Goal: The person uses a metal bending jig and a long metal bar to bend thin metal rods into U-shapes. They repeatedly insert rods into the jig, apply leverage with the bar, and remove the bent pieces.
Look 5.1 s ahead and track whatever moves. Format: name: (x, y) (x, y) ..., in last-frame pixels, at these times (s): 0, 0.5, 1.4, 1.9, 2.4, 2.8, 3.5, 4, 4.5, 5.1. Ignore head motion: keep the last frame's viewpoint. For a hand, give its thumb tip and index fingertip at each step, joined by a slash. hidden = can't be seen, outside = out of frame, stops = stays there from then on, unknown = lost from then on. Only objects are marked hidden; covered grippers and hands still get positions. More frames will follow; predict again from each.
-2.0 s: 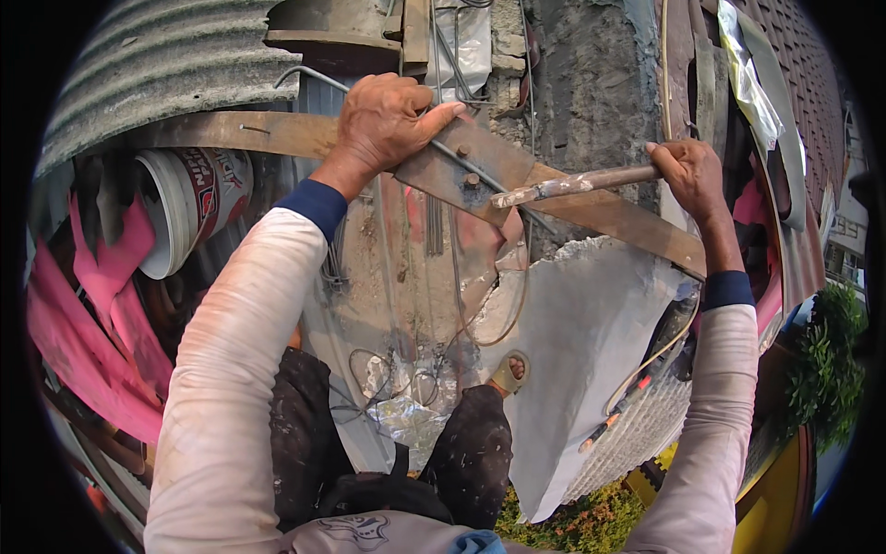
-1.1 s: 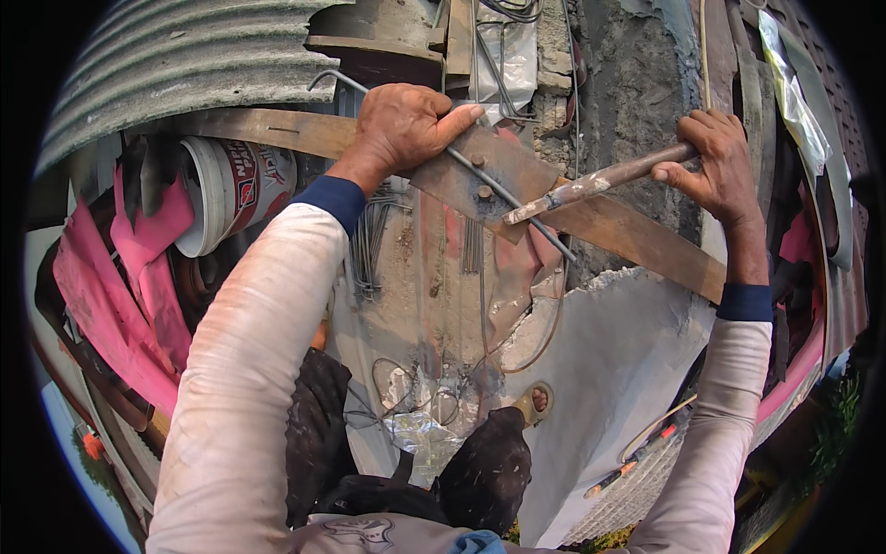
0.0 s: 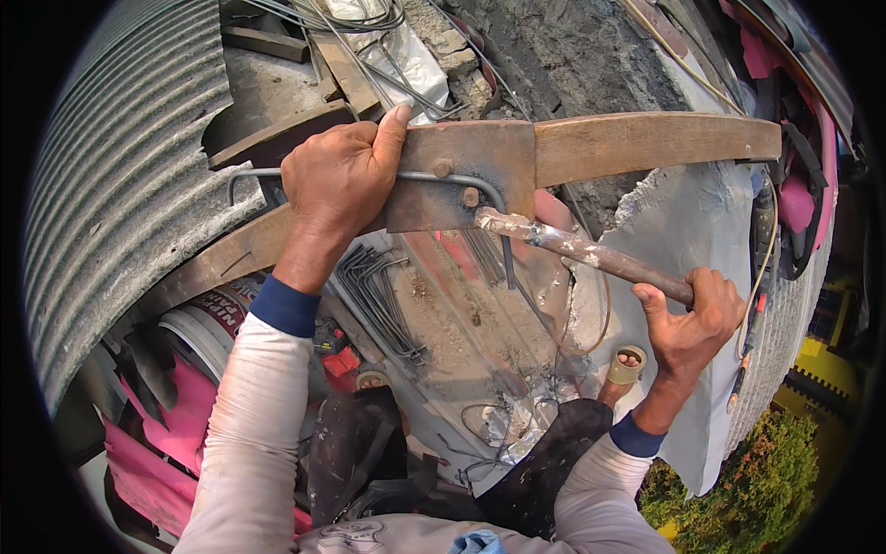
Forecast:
rusty metal bending bar: (592, 255) (615, 205) (595, 236) (584, 249) (542, 34) (522, 52) (567, 28) (597, 5) (617, 13) (610, 15)
thin steel rod: (395, 175) (401, 160) (400, 164) (395, 166) (381, 169) (360, 172) (359, 315) hidden hidden hidden
left hand: (407, 110)/(379, 154) (417, 111)/(389, 140) (412, 110)/(383, 146) (415, 113)/(390, 150) (412, 118)/(392, 153) (397, 110)/(367, 159) (358, 323)/(383, 335) (427, 275)/(421, 278) (477, 229)/(467, 229) (473, 232)/(467, 234)
right hand: (627, 280)/(694, 298) (659, 229)/(724, 237) (635, 272)/(693, 292) (624, 295)/(673, 322) (568, 135)/(602, 150) (552, 133)/(588, 140) (594, 115)/(626, 131) (624, 99)/(654, 122) (632, 97)/(649, 114) (620, 91)/(647, 114)

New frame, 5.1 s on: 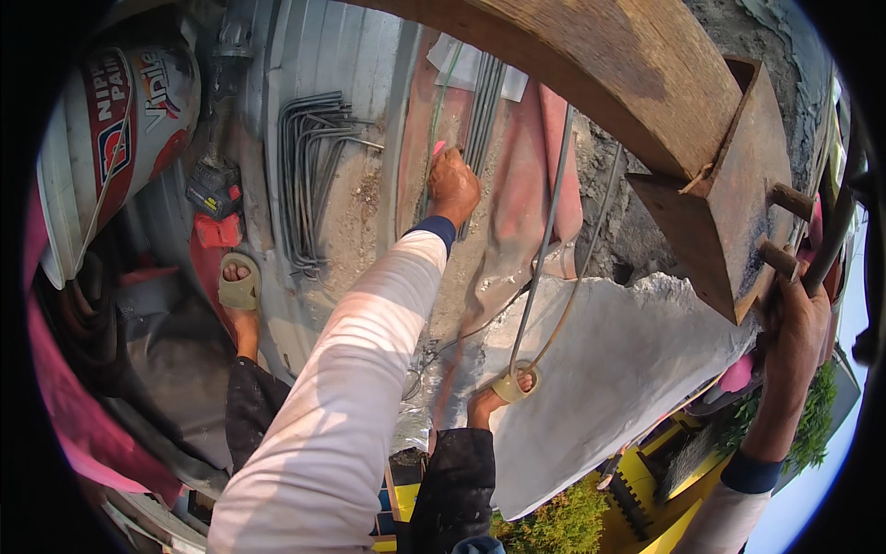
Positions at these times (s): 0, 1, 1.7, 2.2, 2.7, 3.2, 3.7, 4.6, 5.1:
rusty metal bending bar: (839, 222) (765, 125) (764, 134) (756, 125) (757, 131) (783, 225) (737, 203) (711, 155) (713, 165)
left hand: (466, 167)/(457, 163) outside outside outside outside outside outside outside outside
right hand: (788, 249)/(782, 279) (738, 221)/(729, 243) (725, 243)/(730, 251) (714, 244)/(729, 251) (719, 238)/(729, 251) (817, 294)/(777, 304) (805, 209)/(788, 208) (784, 121)/(775, 118) (786, 133)/(779, 134)

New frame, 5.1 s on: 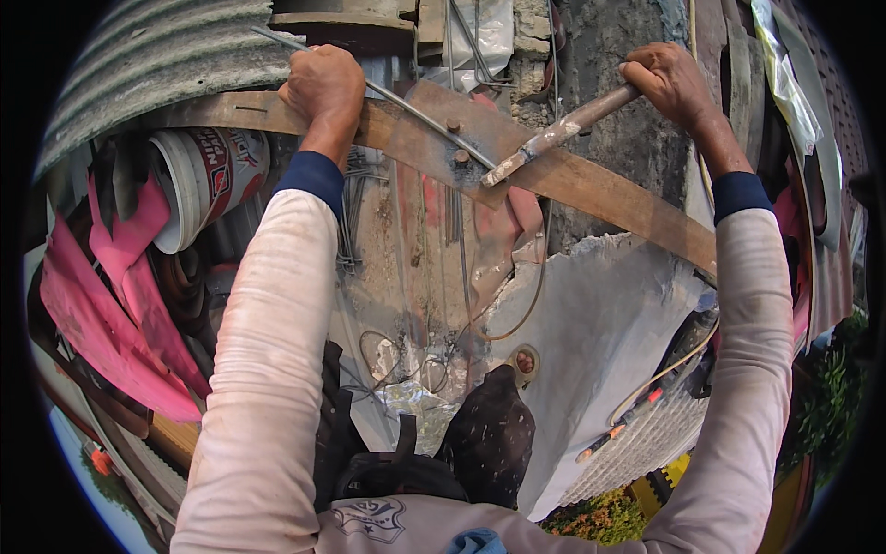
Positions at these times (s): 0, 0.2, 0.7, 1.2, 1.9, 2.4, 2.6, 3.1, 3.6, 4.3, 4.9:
rusty metal bending bar: (568, 129) (568, 130) (575, 136) (575, 148) (557, 221) (528, 246) (531, 243) (542, 243) (538, 247) (532, 252) (514, 259)
thin steel rod: (379, 90) (380, 90) (383, 90) (372, 90) (382, 77) (400, 68) stops
left hand: (320, 45)/(319, 61) (320, 46)/(318, 62) (324, 44)/(319, 61) (325, 46)/(321, 63) (332, 55)/(329, 59) (331, 70)/(332, 66) (348, 62)/(346, 59) (343, 56)/(340, 54) (336, 56)/(331, 55) (331, 52)/(324, 54) (334, 46)/(325, 48)
right hand: (626, 69)/(637, 75) (628, 68)/(640, 76) (635, 92)/(657, 94) (620, 159)/(672, 134) (583, 256)/(635, 289) (537, 296)/(567, 346) (550, 304)/(578, 350) (565, 309)/(592, 347) (563, 314)/(591, 355) (552, 319)/(579, 366) (525, 322)/(549, 373)

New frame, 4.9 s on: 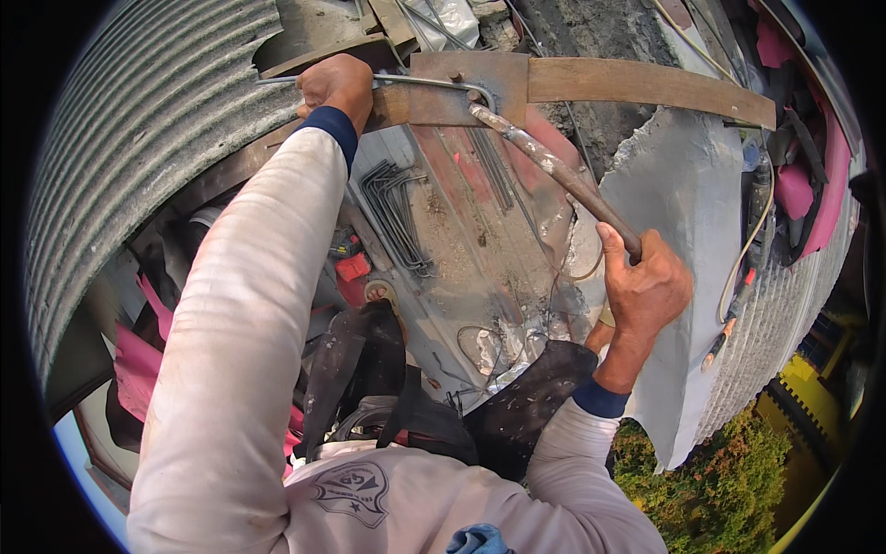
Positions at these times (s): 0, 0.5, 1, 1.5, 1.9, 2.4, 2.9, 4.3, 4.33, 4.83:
rusty metal bending bar: (561, 172) (583, 71) outside (506, 2) (510, 1) (510, 4) outside (573, 16) stops
thin steel rod: (390, 78) (375, 75) (380, 80) (344, 24) (362, 27) (393, 90) (394, 101) (395, 78) stops
left hand: (324, 79)/(318, 84) (311, 66)/(320, 70) (320, 73)/(324, 75) outside outside (440, 74)/(436, 71) (453, 97)/(443, 88) (459, 90)/(453, 81) (459, 90)/(454, 81) (448, 50)/(443, 60)
right hand: (597, 224)/(640, 267) (616, 155)/(642, 186) (514, 72)/(543, 90) (519, 69)/(550, 78) (524, 70)/(551, 78) (527, 75)/(545, 80) (549, 75)/(567, 73) (572, 107)/(578, 103) stops

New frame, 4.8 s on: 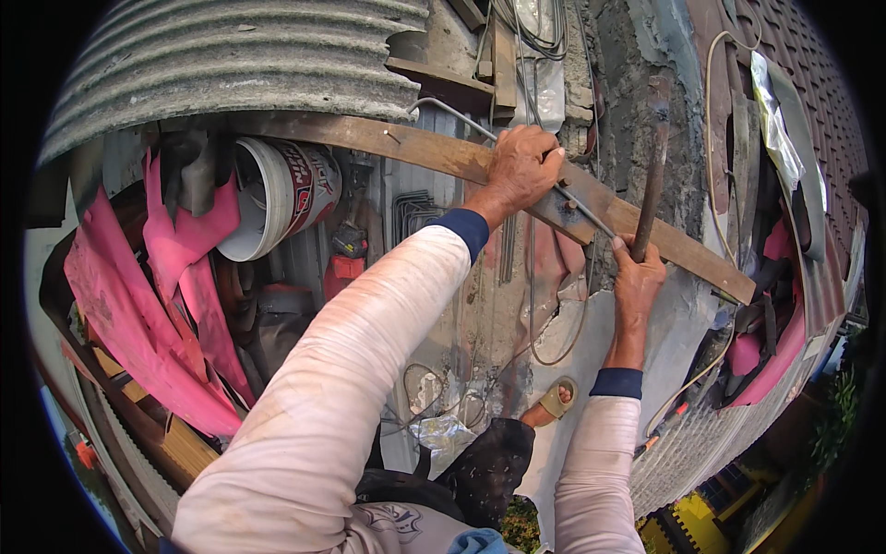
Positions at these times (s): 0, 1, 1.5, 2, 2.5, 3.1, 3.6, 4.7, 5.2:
rusty metal bending bar: (655, 173) (670, 218) (629, 201) (622, 196) (628, 192) (632, 216) (636, 212) (622, 245) (624, 259)
thin steel rod: (512, 148) (518, 163) (517, 167) (517, 169) (512, 167) (509, 164) (521, 166) (517, 166) (524, 167)
left hand: (559, 153)/(550, 156) (555, 134)/(543, 142) (555, 137)/(542, 144) (554, 136)/(541, 142) (549, 131)/(533, 141) (547, 132)/(532, 140) (547, 137)/(536, 139) (550, 135)/(536, 140) (559, 136)/(545, 142)
right hand: (617, 240)/(623, 239) (691, 258)/(681, 284) (679, 161)/(690, 173) (665, 142)/(678, 154) (659, 193)/(691, 169) (661, 225)/(701, 218) (670, 224)/(707, 215) (650, 269)/(686, 280) (651, 286)/(684, 302)

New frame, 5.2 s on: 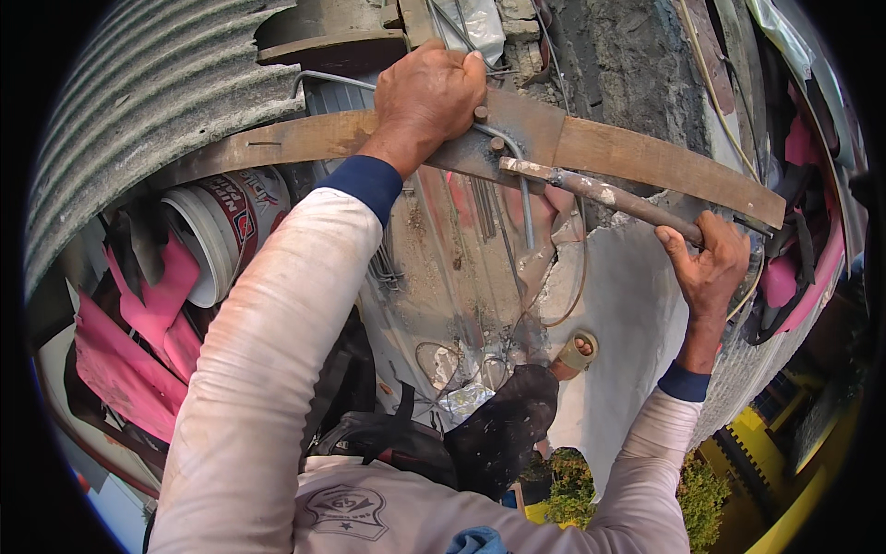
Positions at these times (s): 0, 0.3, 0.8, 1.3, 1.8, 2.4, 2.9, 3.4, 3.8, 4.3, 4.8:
rusty metal bending bar: (609, 197) (613, 195) (606, 194) (599, 196) (587, 230) (615, 42) (565, 27) (581, 16) (623, 7) (592, 49) (526, 47)
thin steel rod: (443, 112) (443, 110) (447, 111) (444, 110) (444, 110) (435, 100) (411, 86) (366, 262) hidden hidden hidden
left hand: (473, 58)/(463, 72) (467, 65)/(459, 74) (464, 64)/(454, 71) (457, 74)/(453, 69) (479, 61)/(466, 74) (488, 56)/(474, 72) (512, 43)/(483, 63) (349, 226)/(370, 253) (332, 223)/(361, 228) (342, 295)/(350, 303) (344, 135)/(346, 127)
right hand: (652, 228)/(700, 242) (656, 232)/(707, 246) (648, 229)/(697, 241) (639, 236)/(683, 252) (612, 284)/(650, 317) (567, 146)/(606, 170) (540, 121)/(584, 133) (562, 117)/(604, 139) (603, 115)/(624, 135) (568, 135)/(598, 148) (524, 132)/(562, 143)

